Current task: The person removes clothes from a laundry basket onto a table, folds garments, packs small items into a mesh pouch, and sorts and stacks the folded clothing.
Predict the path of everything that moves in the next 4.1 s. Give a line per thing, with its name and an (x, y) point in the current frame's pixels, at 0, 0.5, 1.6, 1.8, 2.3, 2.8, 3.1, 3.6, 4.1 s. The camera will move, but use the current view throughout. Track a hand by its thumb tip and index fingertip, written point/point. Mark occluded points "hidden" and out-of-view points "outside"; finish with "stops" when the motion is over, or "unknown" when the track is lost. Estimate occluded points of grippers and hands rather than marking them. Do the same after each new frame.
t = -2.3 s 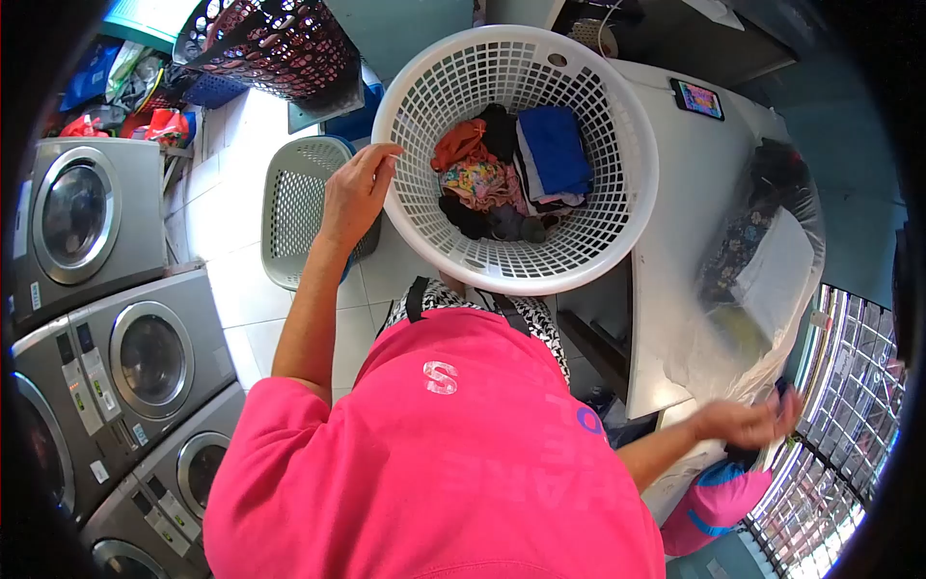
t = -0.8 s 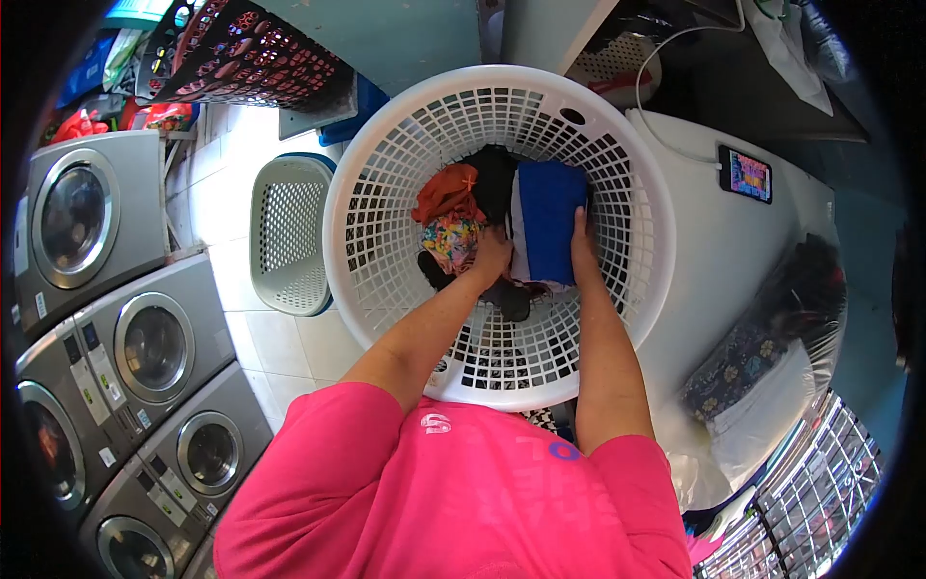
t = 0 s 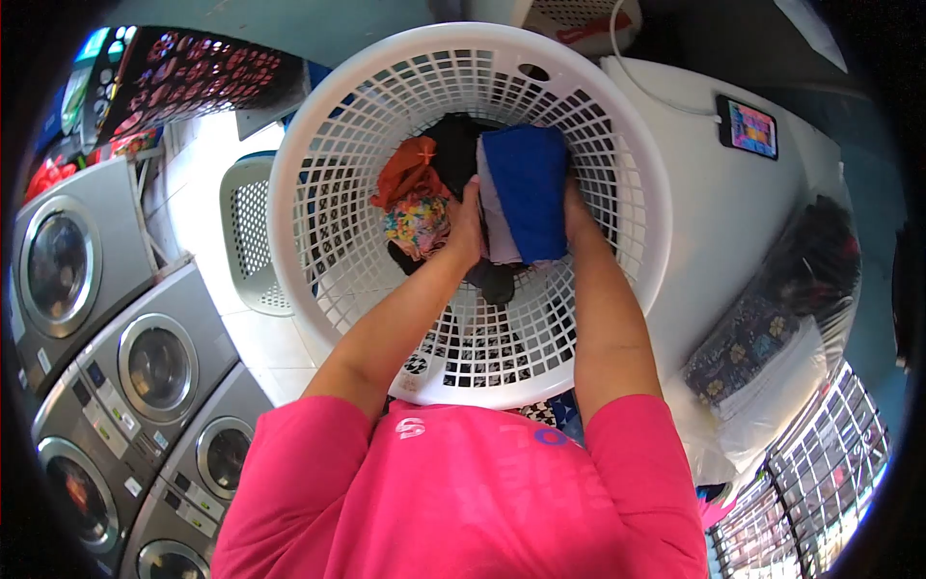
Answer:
stack of folded colorful clothes: (522, 194) (516, 195) (501, 191) (495, 191) (497, 193) (495, 195) (494, 194) (472, 217) (517, 372)
left hand: (482, 183)/(489, 196) (521, 200)/(469, 185) (504, 204)/(474, 166) unknown
right hand: (570, 166)/(550, 186) (570, 167)/(549, 175) (546, 167)/(526, 174) (544, 161)/(526, 164) (544, 170)/(532, 170) (540, 163)/(523, 172) (539, 163)/(518, 172) (543, 177)/(504, 184) (690, 407)/(638, 252)

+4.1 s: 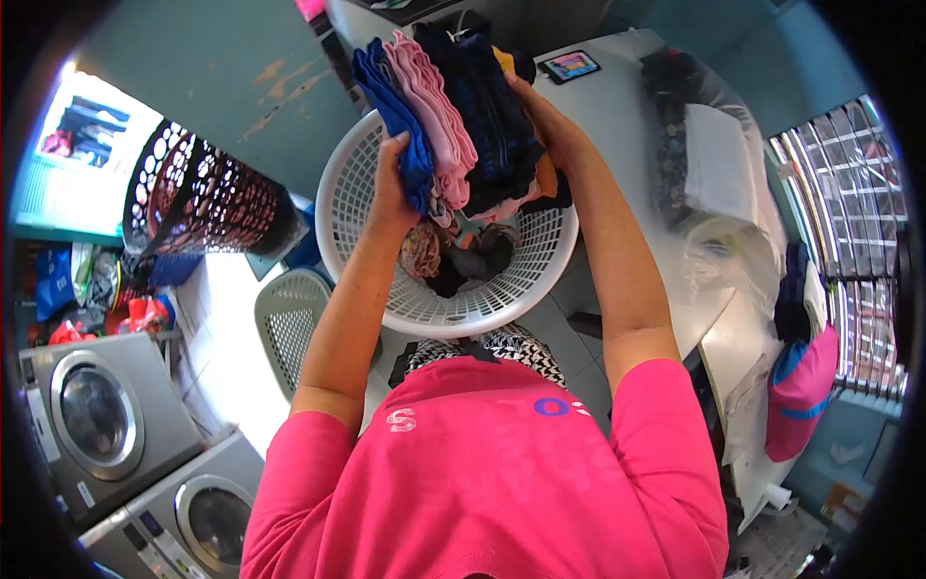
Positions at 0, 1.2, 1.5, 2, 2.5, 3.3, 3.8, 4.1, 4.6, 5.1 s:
stack of folded colorful clothes: (456, 119) (791, 359) (807, 364) (754, 324) (768, 334) stops
folded navy garment: (554, 181) (824, 378) (822, 401) (780, 368) (791, 370) (764, 368) (765, 370) (764, 369) (772, 374) (771, 373)
left hand: (394, 131)/(421, 123) (786, 347)/(786, 348) (803, 335)/(812, 349) (724, 316)/(729, 304) (725, 337)/(733, 321) (859, 455)/(865, 450) (754, 395)/(746, 381) (774, 384)/(782, 374) (760, 398)/(764, 384) (749, 398)/(759, 375)
right hand: (506, 77)/(484, 94) (818, 374)/(801, 363) (832, 368)/(821, 382) (768, 333)/(782, 348) (798, 362)/(798, 364) (762, 403)/(777, 382) (784, 391)/(786, 381) (778, 386)/(782, 377) (766, 410)/(770, 405) (762, 395)/(761, 395)

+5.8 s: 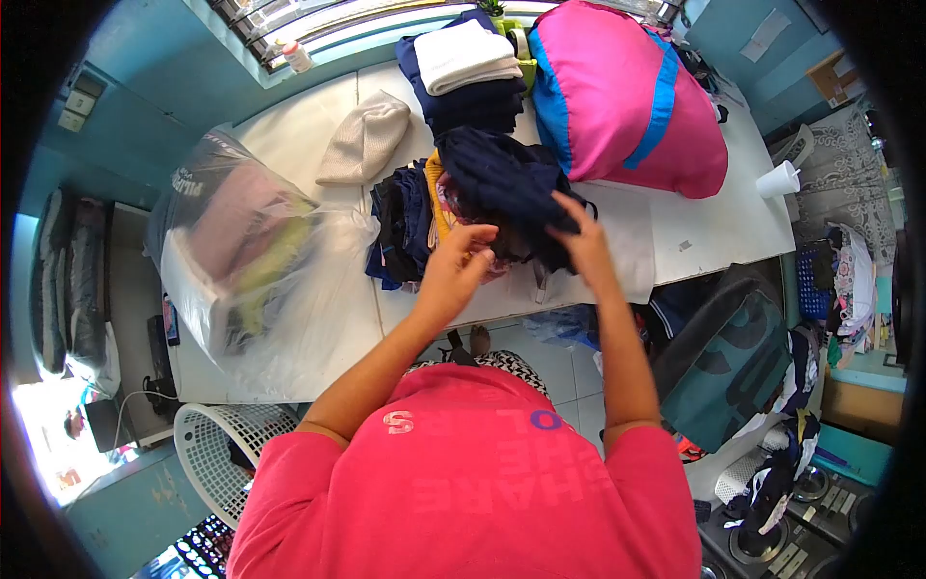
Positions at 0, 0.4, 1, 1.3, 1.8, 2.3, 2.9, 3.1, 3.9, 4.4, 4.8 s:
folded navy garment: (509, 188) (580, 119) (254, 70) (84, 186) (179, 284) (158, 263) (204, 228) (206, 226) (212, 275) (314, 341) (372, 390)
left hand: (488, 255)/(493, 233) (437, 205)/(455, 195) (291, 190)/(358, 167) (82, 320)/(72, 279) (151, 352)/(153, 330) (63, 318)/(69, 284) (137, 234)/(126, 230) (150, 261)/(165, 261) (145, 280)/(130, 255) (217, 328)/(216, 325) (260, 362)/(254, 348)
right hand: (549, 231)/(552, 194) (595, 36)/(578, 19) unknown

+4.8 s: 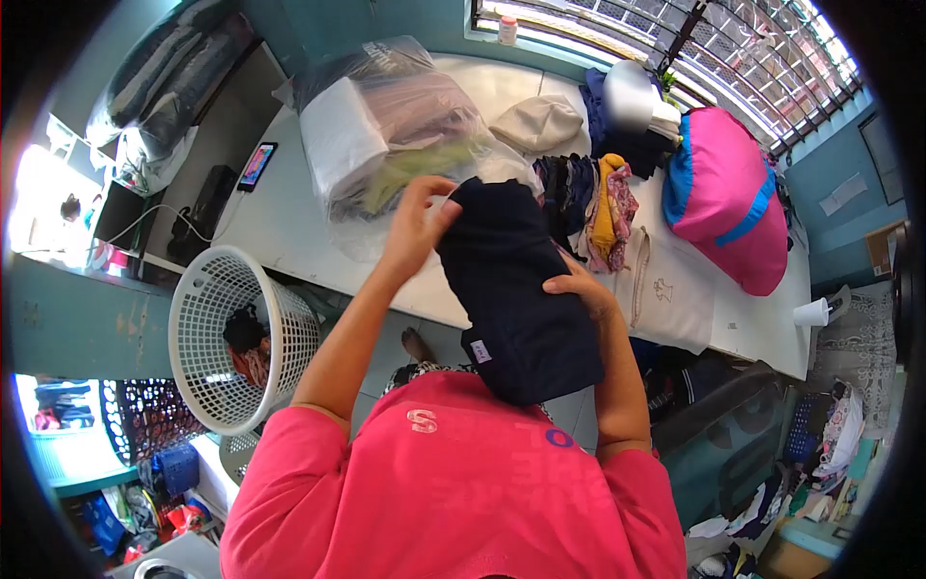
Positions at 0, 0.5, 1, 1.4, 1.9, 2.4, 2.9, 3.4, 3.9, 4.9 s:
folded navy garment: (517, 289) (509, 310) (545, 254) (575, 240) (574, 243) (533, 240) (570, 264) (586, 288) (511, 315) hidden
clear plastic bag of folded laundry: (394, 133) (394, 133) (394, 133) (394, 133) (394, 133) (394, 133) (394, 133) (395, 136) (393, 119) (355, 106)
left hand: (456, 197)/(449, 186) (473, 197)/(460, 200) (535, 295)/(519, 257) (570, 260)/(559, 236) (544, 233)/(521, 196) (520, 236)/(517, 224) (544, 269)/(549, 264) (467, 225)/(468, 222) (472, 166)/(480, 144) (449, 168)/(450, 158)
right hand: (549, 284)/(529, 247) (535, 303)/(515, 273) (573, 258)/(559, 236) (574, 266)/(549, 239) (598, 239)/(590, 204) (588, 206)/(580, 184) (603, 287)/(581, 264) (611, 329)/(588, 309) (548, 310)/(521, 299) unknown

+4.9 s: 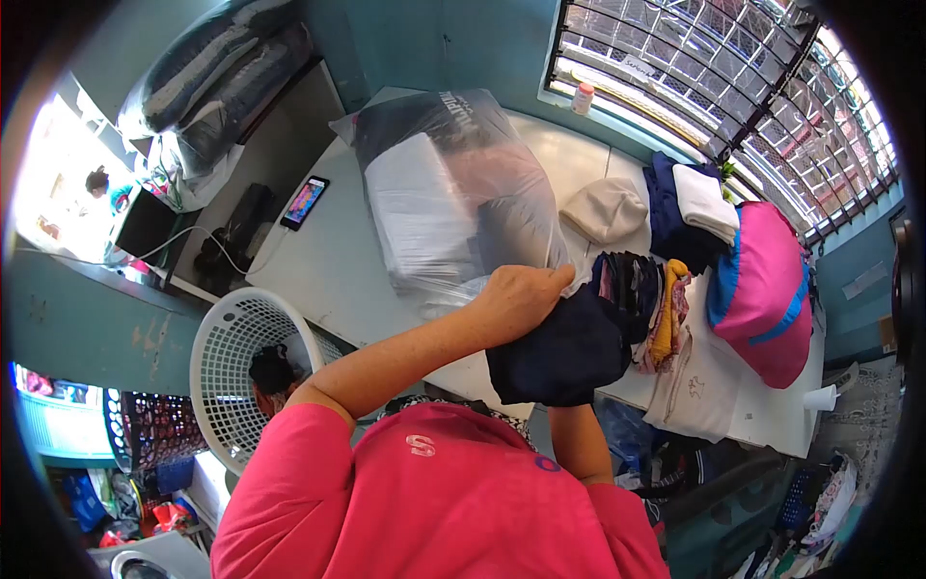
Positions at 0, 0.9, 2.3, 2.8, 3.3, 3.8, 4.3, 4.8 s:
folded navy garment: hidden (486, 156) (493, 156) (494, 164) (506, 177) (492, 162) (463, 151) (463, 151)
clear plastic bag of folded laundry: (456, 195) (431, 144) (449, 158) (446, 178) (457, 182) (458, 189) stops
left hand: (553, 293)/(555, 283) (550, 277)/(558, 263) (509, 234)/(510, 182) (487, 216)/(502, 176) (507, 268)/(537, 232) (505, 334)/(540, 313) (498, 333)/(531, 311) (492, 347)/(533, 319)

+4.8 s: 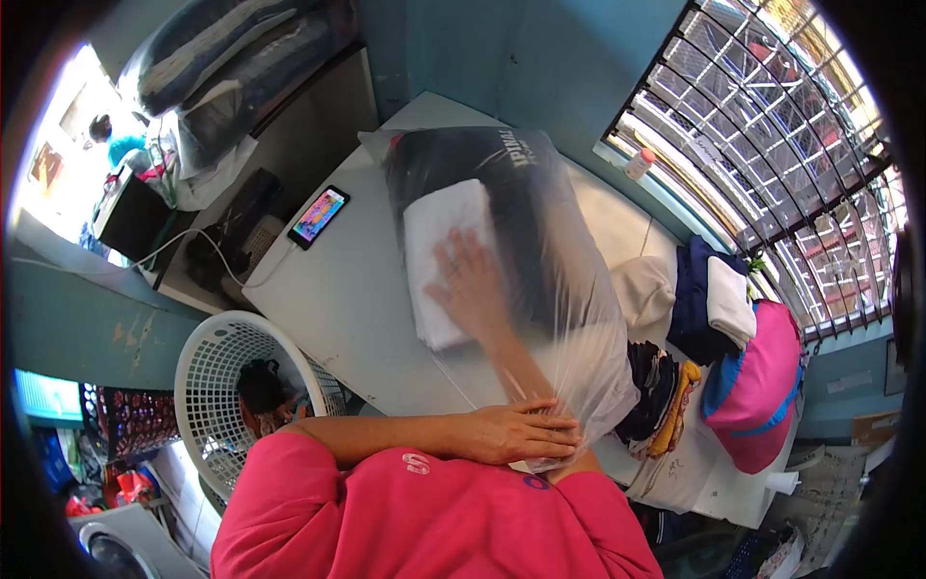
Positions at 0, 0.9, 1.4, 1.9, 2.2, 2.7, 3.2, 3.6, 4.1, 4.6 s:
clear plastic bag of folded laundry: (499, 261) (495, 262) (496, 260) (496, 260) (496, 260) (496, 260) (496, 260) (487, 257) (493, 211) (489, 193)
left hand: (526, 465)/(574, 453) (522, 463)/(561, 451) (480, 496)/(493, 484) (381, 510)/(386, 501) (304, 505)/(307, 497) (214, 471)/(216, 464) (328, 412)/(323, 382) (453, 354)/(411, 321) (456, 275)/(435, 245) (415, 401)/(425, 380)
right hand: (435, 285)/(443, 246) (512, 303)/(526, 270) (481, 479)/(478, 469) outside outside (205, 442)/(195, 438) (567, 295)/(578, 270) (609, 303)/(606, 294) (573, 262)/(586, 254) (598, 234)/(615, 219)

